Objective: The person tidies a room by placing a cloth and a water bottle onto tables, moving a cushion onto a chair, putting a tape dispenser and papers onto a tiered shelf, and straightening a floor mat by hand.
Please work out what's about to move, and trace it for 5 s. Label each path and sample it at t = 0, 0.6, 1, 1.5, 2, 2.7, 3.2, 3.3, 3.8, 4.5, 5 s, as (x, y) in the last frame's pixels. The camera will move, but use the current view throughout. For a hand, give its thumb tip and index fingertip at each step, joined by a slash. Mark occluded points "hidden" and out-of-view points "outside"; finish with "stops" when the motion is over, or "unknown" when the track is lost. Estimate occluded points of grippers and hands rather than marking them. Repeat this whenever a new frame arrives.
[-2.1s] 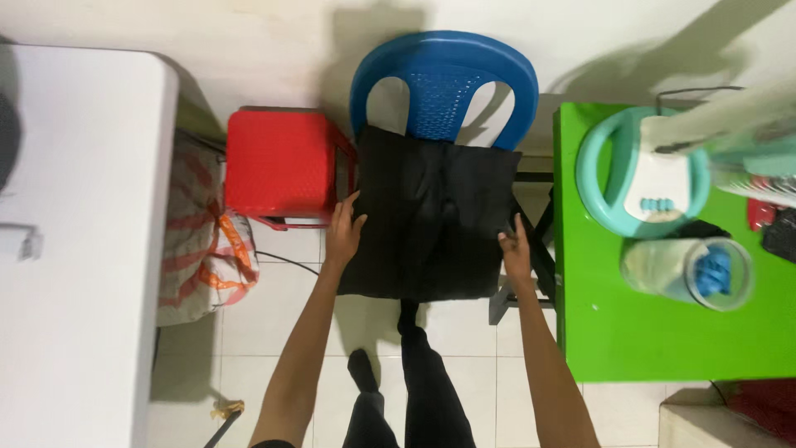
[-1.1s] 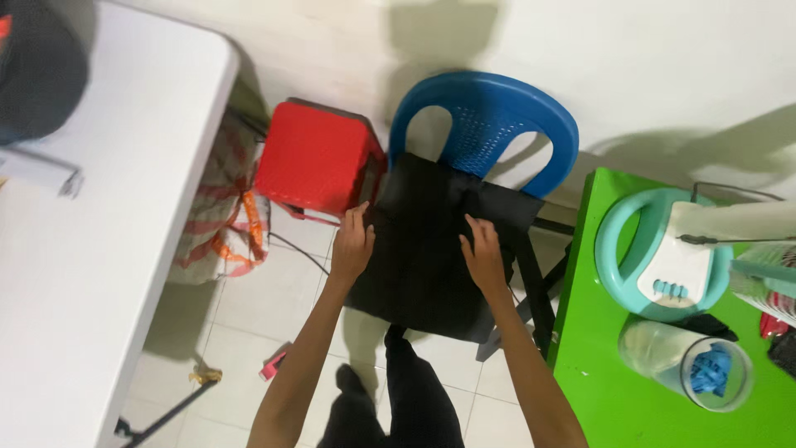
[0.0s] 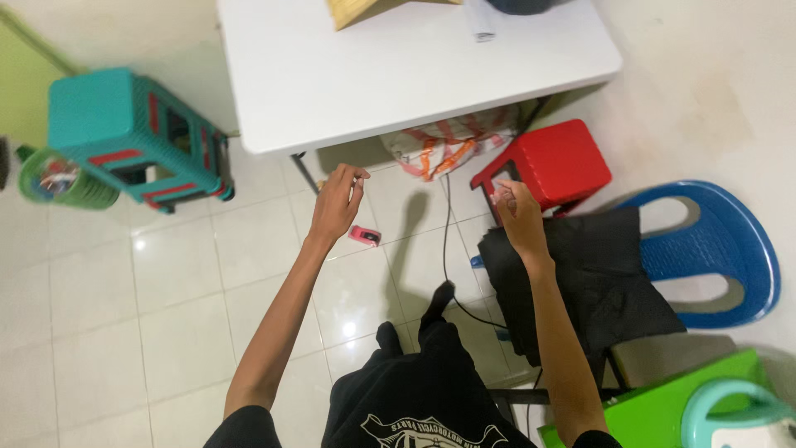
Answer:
pink tape dispenser: (364, 235) (364, 235) (364, 235) (364, 235) (364, 233) (330, 247) (235, 261) (197, 256) (98, 274) (14, 223) outside
left hand: (361, 181)/(365, 175) (310, 214)/(309, 208) (311, 219)/(310, 212) (317, 235)/(318, 231) (315, 253)/(316, 251) (305, 270)/(301, 276) (203, 290)/(219, 280) (166, 287)/(182, 278) (56, 326)/(80, 307) outside outside
right hand: (498, 193)/(498, 180) (433, 196)/(429, 178) (414, 194)/(408, 178) (375, 225)/(378, 214) (367, 248)/(374, 227) (343, 247)/(341, 234) (255, 261)/(240, 238) (210, 257)/(195, 224) (113, 221)/(115, 208) outside/(14, 179) outside

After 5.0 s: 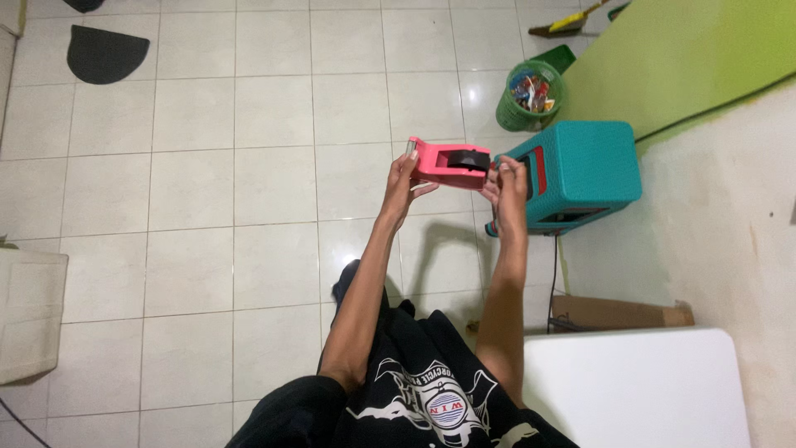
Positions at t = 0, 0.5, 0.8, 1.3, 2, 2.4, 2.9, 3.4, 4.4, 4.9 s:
pink tape dispenser: (450, 164) (454, 96) (454, 45) (454, 6) outside outside outside outside outside outside
left hand: (413, 154)/(414, 154) (421, 76)/(417, 84) (425, 13)/(420, 25) outside outside outside outside outside outside outside
right hand: (506, 167)/(501, 160) (498, 78)/(493, 85) (492, 26)/(492, 37) outside/(501, 6) outside outside outside outside outside outside

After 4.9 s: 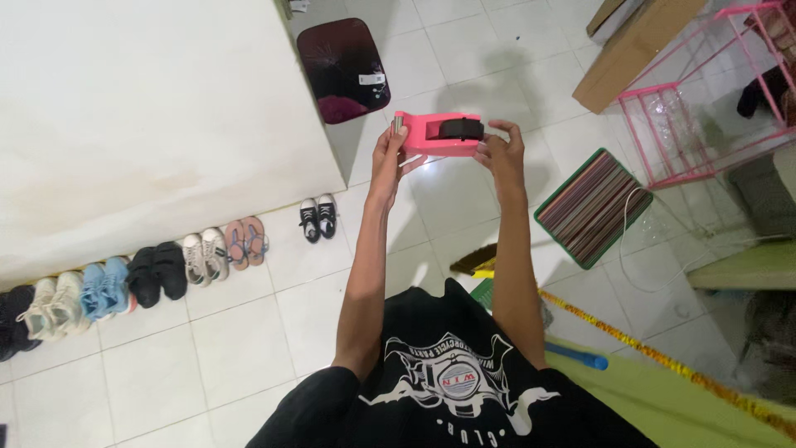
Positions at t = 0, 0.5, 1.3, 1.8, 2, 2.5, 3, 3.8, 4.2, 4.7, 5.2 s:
pink tape dispenser: (440, 134) (448, 87) outside outside outside outside outside outside outside outside outside
left hand: (403, 128)/(407, 124) (415, 81)/(413, 82) outside outside outside outside outside outside outside outside outside
right hand: (490, 139)/(493, 123) (493, 76)/(492, 74) outside outside outside outside outside outside outside outside outside

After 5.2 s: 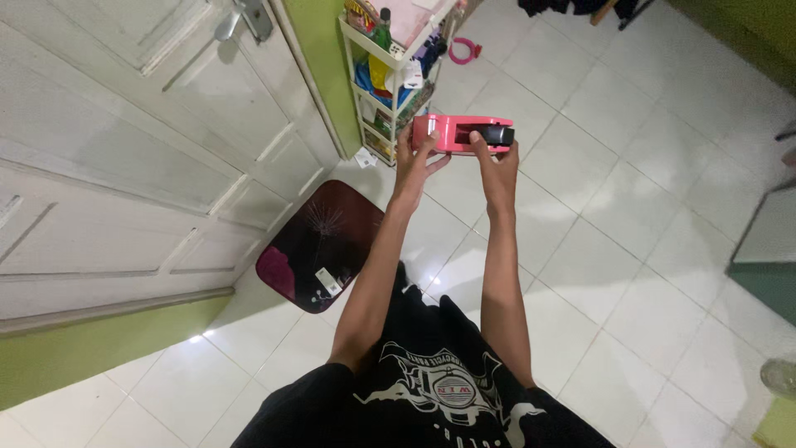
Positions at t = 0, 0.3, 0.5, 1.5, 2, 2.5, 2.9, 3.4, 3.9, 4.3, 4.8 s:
pink tape dispenser: (463, 134) (471, 76) (471, 46) outside outside outside outside outside outside outside outside
left hand: (434, 135)/(419, 120) (449, 78)/(427, 60) (451, 51)/(424, 26) (407, 2)/outside (402, 3)/outside (383, 0)/(376, 1) outside outside (435, 11)/outside (420, 0)/outside (416, 32)/(414, 23)
right hand: (475, 135)/(488, 135) (493, 64)/(493, 78) (496, 25)/(494, 40) outside outside outside outside outside outside outside outside

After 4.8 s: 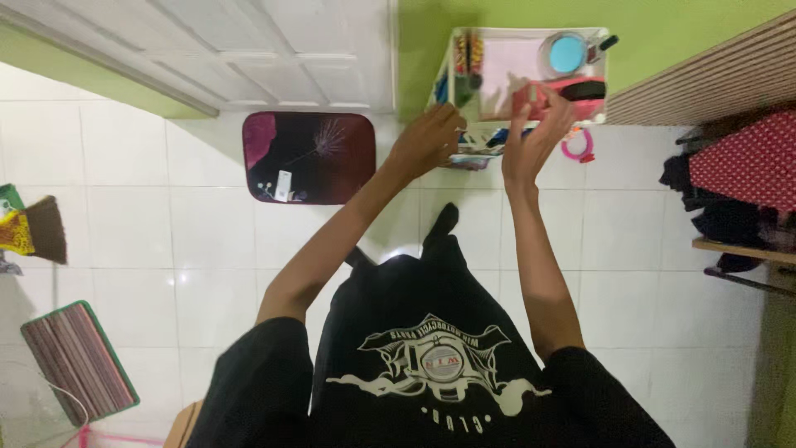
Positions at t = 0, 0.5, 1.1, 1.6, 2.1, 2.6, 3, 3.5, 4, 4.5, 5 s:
narrow white paper slip: (284, 185) (284, 185) (284, 185) (284, 185) (300, 182) (350, 165) (352, 172) (339, 168) (276, 196) (288, 199) (357, 194)
white receipt with QR code: hidden (409, 141) (409, 141) (409, 141) (408, 138) (383, 161) (386, 167) (350, 171) (306, 200) (322, 202) (386, 199)
left hand: (455, 137)/(460, 129) (347, 161)/(347, 153) (327, 170)/(327, 165) (299, 198)/(288, 188) (313, 185)/(303, 173) (351, 170)/(349, 165) (354, 169)/(352, 162) (346, 175)/(349, 166) (297, 203)/(278, 190) (304, 211)/(303, 203) (363, 206)/(360, 192)
right hand: (523, 106)/(541, 92) (420, 174)/(425, 162) (406, 187)/(412, 167) (406, 169)/(412, 156) (397, 153)/(405, 140) (383, 164)/(395, 150) (393, 165)/(398, 157) (351, 171)/(353, 179) (312, 194)/(311, 192) (330, 211)/(332, 199) (389, 205)/(393, 197)

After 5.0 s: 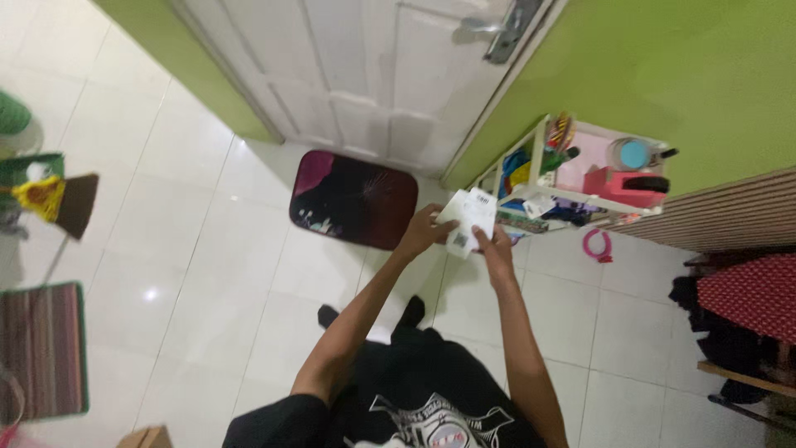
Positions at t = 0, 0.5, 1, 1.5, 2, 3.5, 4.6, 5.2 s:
narrow white paper slip: (455, 209) (519, 190) (576, 174) (562, 209) (552, 201) hidden hidden hidden
white receipt with QR code: (474, 221) (531, 207) (571, 208) (551, 237) (545, 216) hidden hidden hidden
left hand: (455, 222)/(448, 212) (507, 217)/(499, 193) (535, 203)/(532, 185) (514, 234)/(510, 229) (515, 211)/(516, 205) (401, 202)/(394, 214) (136, 184)/(142, 190) (34, 187)/(61, 208)
right hand: (475, 227)/(475, 223) (525, 217)/(525, 210) (563, 217)/(562, 211) (548, 243)/(547, 242) (542, 221)/(541, 219) (437, 194)/(436, 195) (234, 118)/(238, 124) (125, 93)/(145, 103)

